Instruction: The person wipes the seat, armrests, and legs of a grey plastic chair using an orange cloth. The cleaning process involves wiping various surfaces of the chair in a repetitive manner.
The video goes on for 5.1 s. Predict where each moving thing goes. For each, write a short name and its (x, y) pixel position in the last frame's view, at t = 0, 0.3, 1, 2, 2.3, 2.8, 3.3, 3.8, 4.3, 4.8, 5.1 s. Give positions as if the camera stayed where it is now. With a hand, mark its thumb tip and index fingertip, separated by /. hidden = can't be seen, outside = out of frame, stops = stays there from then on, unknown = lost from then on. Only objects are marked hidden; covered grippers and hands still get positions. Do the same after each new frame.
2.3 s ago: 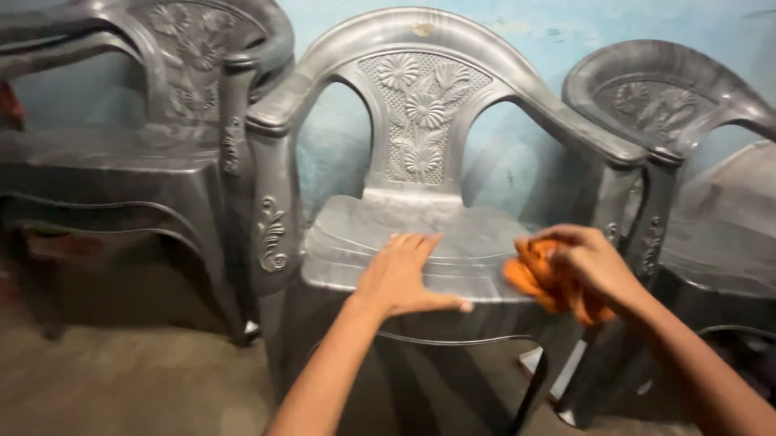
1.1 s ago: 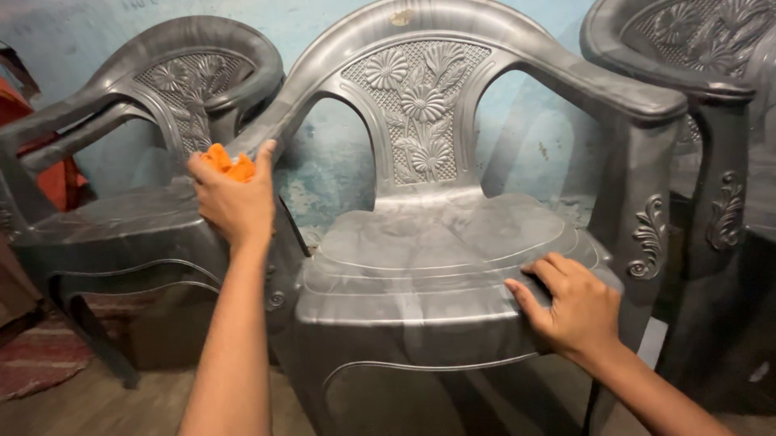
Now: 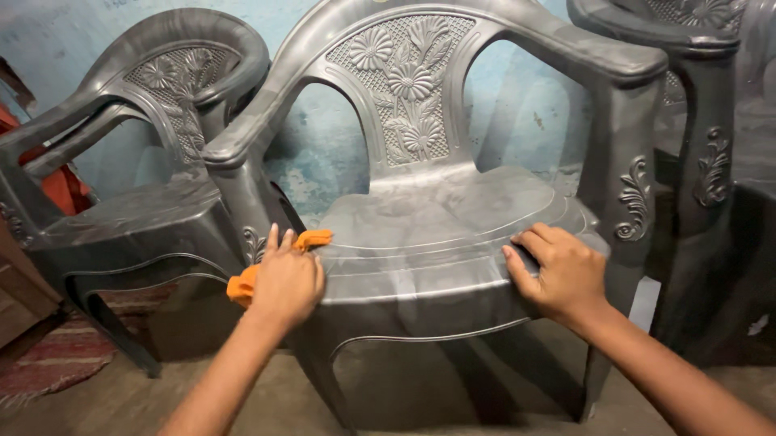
orange cloth: (276, 266) (278, 285) (312, 301) (347, 249) (244, 187) (271, 230) (291, 272) (464, 290) (315, 297) (300, 267) (294, 264)
left hand: (319, 261)/(305, 266) (322, 267)/(308, 276) (351, 279)/(346, 266) (289, 219)/(304, 201) (215, 155)/(176, 143) (247, 205)/(234, 208) (308, 300)/(309, 279) (472, 342)/(502, 313) (345, 341)/(349, 319) (285, 289)/(286, 268) (281, 296)/(286, 282)

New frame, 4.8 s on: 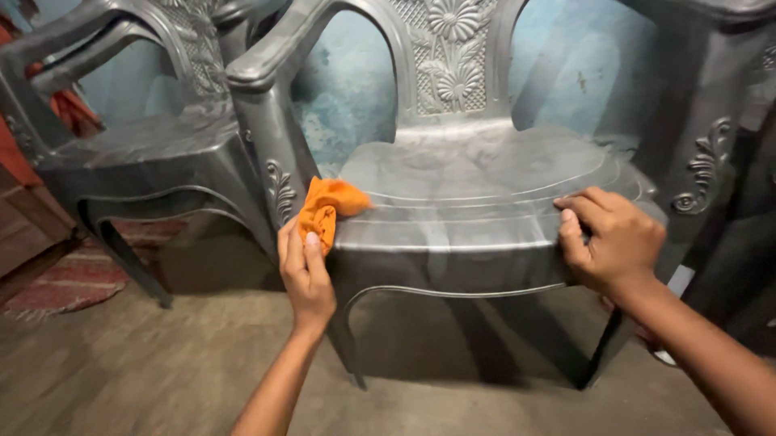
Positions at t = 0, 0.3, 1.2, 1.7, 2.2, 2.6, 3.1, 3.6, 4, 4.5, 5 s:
orange cloth: (326, 212) (319, 209) (315, 226) (316, 283) (328, 327) (334, 347) (343, 373) (310, 320) (325, 293) (342, 342) (352, 376)
left hand: (309, 233)/(310, 212) (303, 241)/(308, 227) (306, 270)/(304, 243) (320, 316)/(322, 295) (328, 354)/(333, 339) (335, 371)/(342, 353) (345, 398)/(347, 393) (308, 328)/(300, 314) (350, 293)/(356, 277) (336, 338)/(332, 318) (337, 371)/(343, 353)

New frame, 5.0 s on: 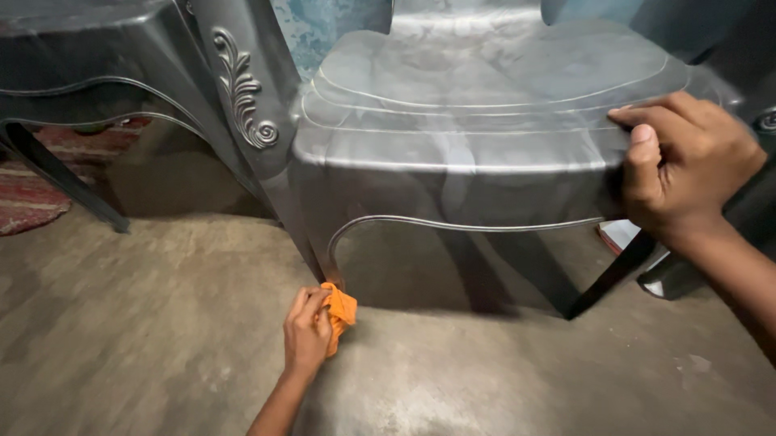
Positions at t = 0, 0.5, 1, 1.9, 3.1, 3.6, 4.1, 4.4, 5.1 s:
orange cloth: (337, 315) (335, 333) (237, 192) (244, 158) (307, 276) (327, 317) (269, 267) (301, 176) (612, 130)
left hand: (320, 310)/(326, 292) (347, 346)/(339, 320) (208, 203)/(205, 180) (245, 157)/(189, 128) (311, 271)/(295, 245) (330, 312)/(313, 290) (282, 266)/(266, 254) (331, 225)/(305, 170) (631, 118)/(627, 52)
right hand: (634, 126)/(620, 123) (636, 128)/(620, 126) (640, 135)/(624, 135) (638, 134)/(624, 134) (642, 128)/(620, 127) (631, 131)/(611, 126) (649, 122)/(632, 117) (667, 132)/(659, 121) (705, 98)/(702, 55)

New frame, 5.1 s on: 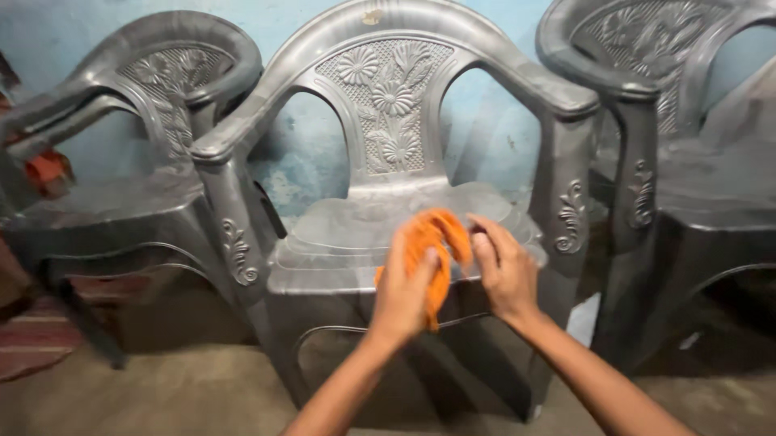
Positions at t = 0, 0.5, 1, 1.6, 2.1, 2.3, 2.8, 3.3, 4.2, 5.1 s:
orange cloth: (428, 260) (499, 233) (393, 263) (532, 228) (516, 235) (527, 223) (522, 226) (407, 252) (534, 228) (442, 271)
left hand: (431, 255)/(430, 224) (326, 234)/(313, 247) (300, 241)/(298, 232) (306, 244)/(303, 235) (313, 245)/(309, 242) (315, 245)/(311, 243) (312, 241)/(309, 243) stops
right hand: (468, 243)/(470, 222) (499, 234)/(495, 210) (369, 270)/(373, 258) (495, 229)/(509, 229) (483, 234)/(500, 230) (483, 221)/(502, 219) (473, 219)/(492, 220) (378, 256)/(381, 250) (477, 219)/(498, 222) (397, 249)/(415, 250)

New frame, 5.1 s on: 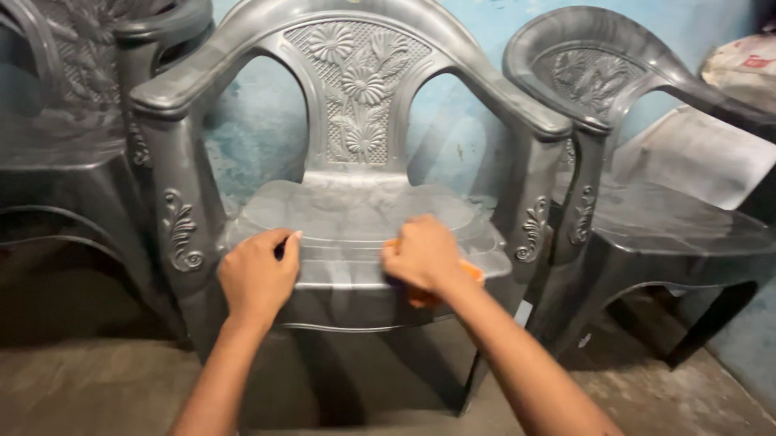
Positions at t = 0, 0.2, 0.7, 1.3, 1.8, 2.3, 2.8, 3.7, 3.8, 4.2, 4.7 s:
orange cloth: (433, 275) (415, 269) (522, 276) (534, 275) (533, 279) (530, 252) (526, 236) (522, 239) (519, 239) (495, 240) (440, 237)
right hand: (389, 250)/(404, 251) (394, 268)/(388, 256) (489, 271)/(493, 262) (494, 266)/(501, 264) (488, 256)/(503, 256) (473, 239)/(484, 237) (468, 228)/(483, 226) (456, 225)/(472, 231) (453, 227)/(469, 233) (426, 238)/(439, 244) (376, 238)/(387, 240)

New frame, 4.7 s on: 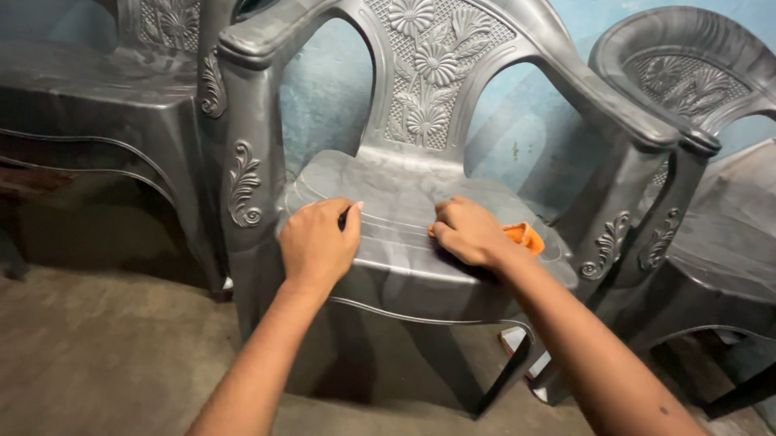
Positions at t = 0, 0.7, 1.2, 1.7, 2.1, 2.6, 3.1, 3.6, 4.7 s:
orange cloth: (503, 239) (404, 214) (365, 192) (347, 192) (351, 192) (361, 200) (395, 217) (392, 228) (361, 189)
left hand: (356, 205)/(349, 208) (282, 192)/(287, 184) (285, 192)/(299, 203) (272, 193)/(286, 209) (269, 193)/(286, 208) (266, 191)/(282, 206) (267, 197)/(281, 207) (260, 196)/(276, 199) (255, 191)/(276, 198)
right hand: (435, 227)/(444, 232) (351, 209)/(355, 213) (310, 191)/(315, 192) (316, 189)/(299, 179) (303, 199)/(293, 190) (318, 220)/(308, 215) (359, 241)/(352, 236) (352, 236)/(331, 219) (307, 199)/(298, 188)

